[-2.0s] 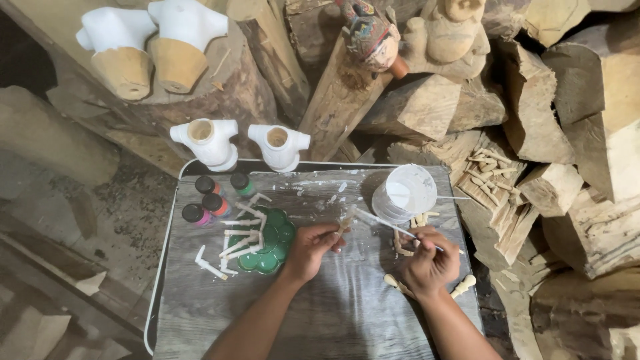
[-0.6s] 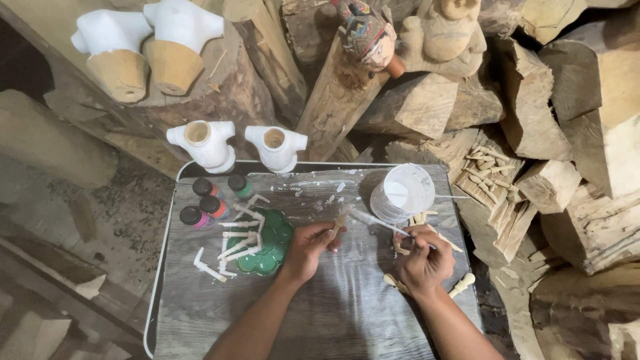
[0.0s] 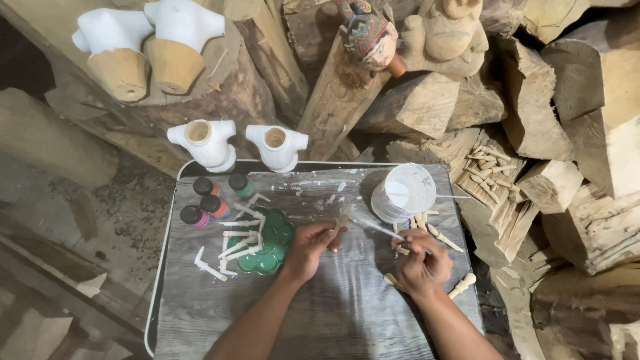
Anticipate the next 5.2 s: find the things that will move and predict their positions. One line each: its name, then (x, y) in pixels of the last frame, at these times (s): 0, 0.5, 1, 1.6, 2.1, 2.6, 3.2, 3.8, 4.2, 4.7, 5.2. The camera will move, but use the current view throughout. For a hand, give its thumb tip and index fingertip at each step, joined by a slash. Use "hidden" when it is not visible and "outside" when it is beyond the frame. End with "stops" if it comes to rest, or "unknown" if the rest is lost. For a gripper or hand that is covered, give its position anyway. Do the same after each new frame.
left hand: (335, 231)/(344, 233) (336, 232)/(343, 232) (334, 233)/(342, 228) (333, 233)/(344, 229) (335, 233)/(343, 227) (337, 234)/(343, 228) (338, 237)/(341, 228) (342, 238)/(340, 224) stops
right hand: (414, 249)/(409, 246) (422, 251)/(415, 247) (405, 264)/(402, 259) (410, 253)/(407, 248) (413, 258)/(408, 252) (412, 254)/(407, 250) (408, 255)/(404, 249) (404, 260)/(401, 253) stops

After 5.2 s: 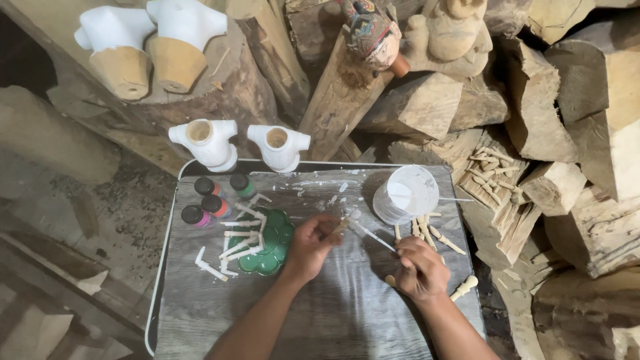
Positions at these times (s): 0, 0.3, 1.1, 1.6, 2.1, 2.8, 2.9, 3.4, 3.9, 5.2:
left hand: (344, 240)/(338, 224) (343, 238)/(340, 219) (345, 238)/(344, 226) (344, 238)/(342, 226) (343, 237)/(344, 226) (339, 233)/(339, 227) stops
right hand: (406, 264)/(404, 257) (410, 262)/(408, 256) (403, 266)/(402, 258) (418, 261)/(417, 253) (409, 264)/(408, 256) (413, 257)/(410, 251) (417, 258)/(414, 253) (414, 256)/(411, 250) (405, 263)/(404, 253) (412, 264)/(409, 256)

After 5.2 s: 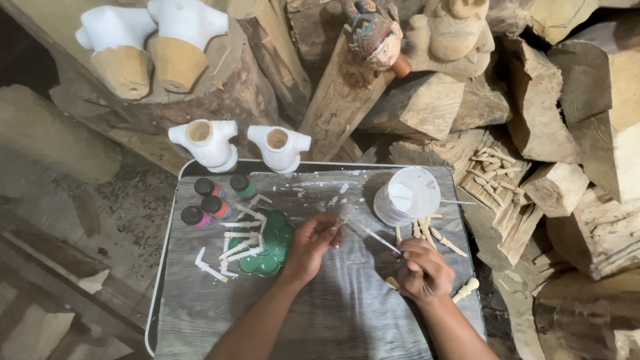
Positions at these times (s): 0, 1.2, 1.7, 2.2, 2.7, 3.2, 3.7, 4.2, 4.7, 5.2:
thin paintbrush: (384, 242) (382, 242) (381, 244) (374, 243) (379, 246) (376, 244) (385, 236) (386, 238) (388, 234) (400, 233)
right hand: (412, 266)/(410, 258) (410, 266)/(408, 261) (408, 269)/(406, 264) (394, 270)/(393, 260) (401, 271)/(399, 263) (397, 271)/(394, 260) (408, 259)/(405, 256) (414, 265)/(409, 258) (414, 257)/(411, 252) (435, 261)/(431, 255)

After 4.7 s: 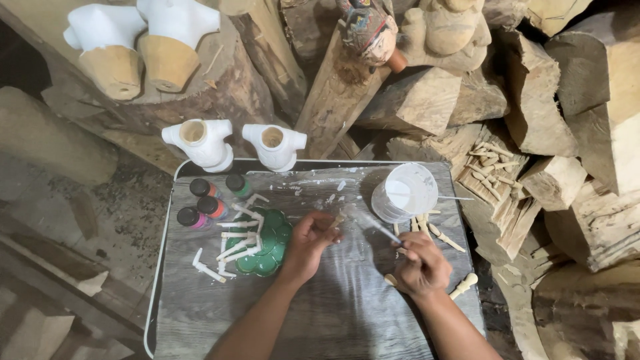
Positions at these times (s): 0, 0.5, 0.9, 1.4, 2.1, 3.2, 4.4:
thin paintbrush: (387, 233) (398, 232) (442, 209) (426, 209) (450, 208) (389, 230) (387, 229)
left hand: (336, 231)/(332, 222) (337, 231)/(334, 222) (332, 225)/(334, 219) (336, 227)/(337, 221) (330, 223)/(335, 216) stops
right hand: (413, 256)/(410, 251) (435, 259)/(430, 253) (477, 231)/(469, 228) (441, 205)/(434, 208) (508, 224)/(487, 217) (413, 248)/(409, 244) (409, 241)/(405, 237)

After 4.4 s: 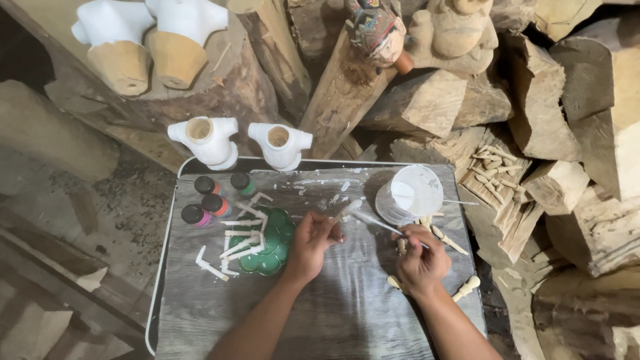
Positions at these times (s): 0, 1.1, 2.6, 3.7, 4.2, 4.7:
thin paintbrush: (391, 229) (379, 238) (381, 236) (385, 228) (378, 232) (382, 234)
right hand: (413, 242)/(409, 237) (400, 254)/(394, 250) (407, 257)/(403, 253) (405, 251)/(399, 247) (399, 253)/(395, 245) (408, 260)/(403, 252)

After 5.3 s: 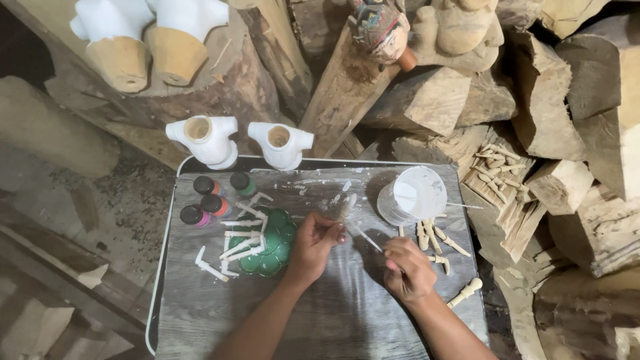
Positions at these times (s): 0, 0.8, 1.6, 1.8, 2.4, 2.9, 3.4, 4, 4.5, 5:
thin paintbrush: (371, 241) (384, 230) (375, 240) (373, 238) (378, 233) (378, 233) (375, 237) (373, 241) (380, 239) (456, 234)
right hand: (390, 265)/(390, 257) (404, 251)/(404, 247) (394, 264)/(391, 256) (396, 261)/(391, 254) (399, 256)/(397, 248) (398, 256)/(397, 248) (394, 259)/(393, 252) (394, 263)/(391, 256) (406, 263)/(402, 257) (496, 257)/(491, 250)

